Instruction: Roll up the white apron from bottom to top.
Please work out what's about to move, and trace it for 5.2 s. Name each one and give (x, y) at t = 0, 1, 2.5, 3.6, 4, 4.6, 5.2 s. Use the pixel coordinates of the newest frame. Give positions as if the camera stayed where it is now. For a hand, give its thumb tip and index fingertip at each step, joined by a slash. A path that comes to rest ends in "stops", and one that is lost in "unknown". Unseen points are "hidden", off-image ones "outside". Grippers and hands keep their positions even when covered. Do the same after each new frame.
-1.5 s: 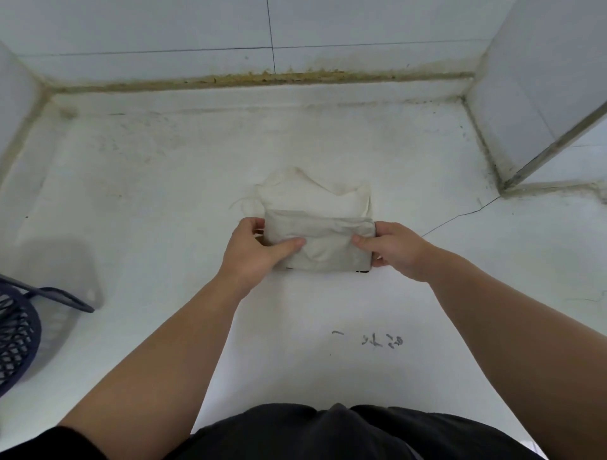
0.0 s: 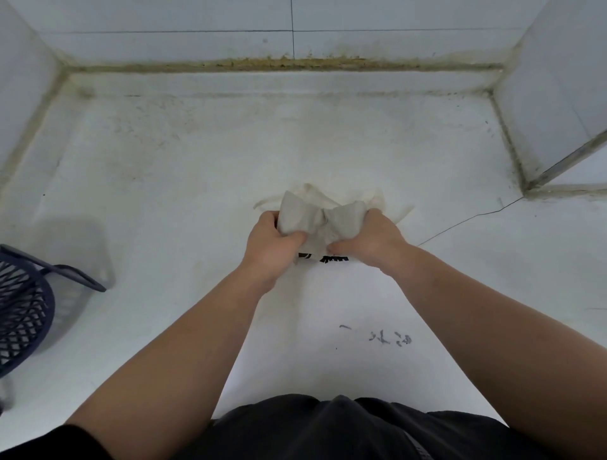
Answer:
white apron with straps: (322, 226) (337, 215) (324, 207) (332, 240) (332, 243) (334, 245) (335, 254)
left hand: (304, 232)/(292, 217) (340, 219)/(334, 200) (303, 194)/(309, 185) (329, 209)/(332, 215) (318, 199)/(329, 207) (321, 207)/(337, 205) (325, 216)/(338, 205)
right hand: (324, 246)/(351, 229) (350, 217)/(365, 223) (349, 214)/(332, 197) (317, 205)/(331, 220) (314, 213)/(330, 223) (328, 203)/(326, 205) (321, 220)/(326, 224)

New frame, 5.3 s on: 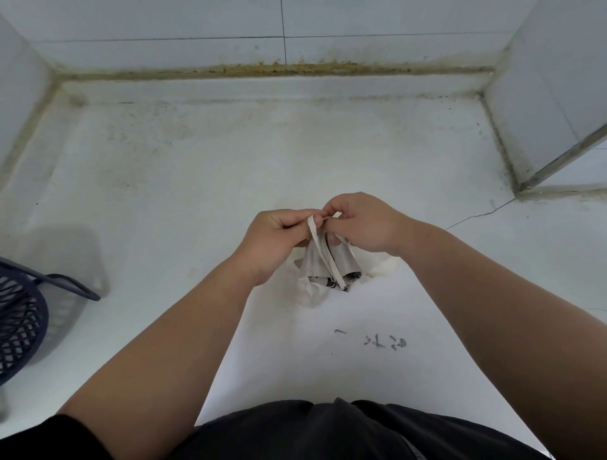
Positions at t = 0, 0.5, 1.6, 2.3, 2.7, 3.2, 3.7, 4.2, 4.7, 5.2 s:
white apron with straps: (328, 259) (329, 245) (329, 243) (322, 253) (319, 256) (323, 256) (320, 255) (324, 257) (317, 249) (323, 244)
left hand: (318, 219)/(329, 213) (298, 210)/(309, 217) (290, 204)/(302, 215) (311, 214)/(316, 226) (319, 220)/(312, 202) (316, 220)/(311, 203) (305, 218)/(307, 216) (325, 227)/(317, 228) (271, 231)/(278, 230) (323, 252)/(307, 219)
right hand: (319, 221)/(316, 226) (344, 205)/(349, 196) (334, 213)/(345, 226) (320, 212)/(314, 208) (318, 218)/(315, 220) (325, 214)/(327, 234) (327, 221)/(333, 225) (329, 223)/(335, 231) (349, 215)/(349, 223) (342, 231)/(346, 200)

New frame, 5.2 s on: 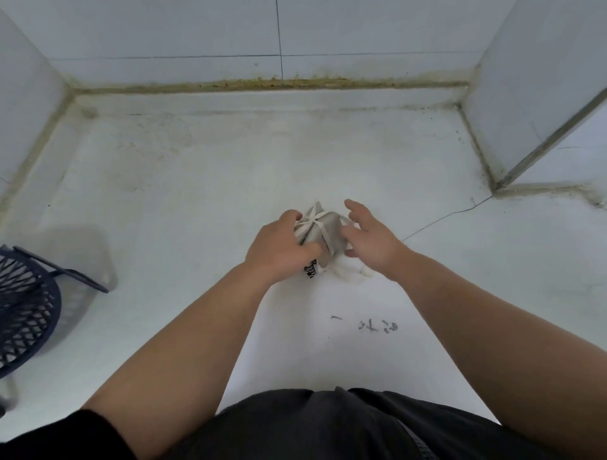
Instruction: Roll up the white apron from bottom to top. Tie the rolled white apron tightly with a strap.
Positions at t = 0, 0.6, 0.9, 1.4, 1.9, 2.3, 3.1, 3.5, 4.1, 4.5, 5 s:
white apron with straps: (320, 237) (296, 181) (260, 216) (248, 240) (291, 270) (385, 252) outside hidden hidden hidden hidden
left hand: (319, 243)/(304, 215) (286, 184)/(302, 187) (279, 216)/(223, 195) (252, 166)/(259, 176) (250, 147)/(258, 162) (365, 109)/(378, 136) unknown
right hand: (337, 224)/(340, 197) (291, 245)/(305, 249) (325, 194)/(326, 209) (378, 187)/(375, 189) (419, 142)/(426, 159) (536, 137)/(552, 156) unknown

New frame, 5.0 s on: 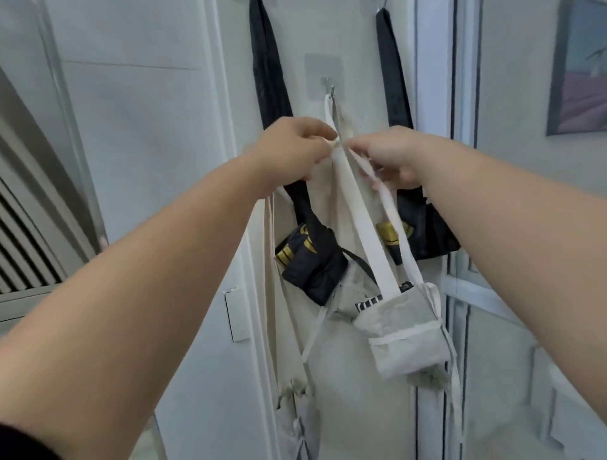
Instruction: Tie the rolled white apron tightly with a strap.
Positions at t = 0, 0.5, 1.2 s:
white apron with straps: (403, 332) (413, 328) (370, 328)
left hand: (322, 146)/(337, 139) (352, 261)/(354, 245) (340, 310)/(336, 286)
right hand: (344, 146)/(356, 160) (356, 267)/(366, 246) (369, 303)/(357, 278)

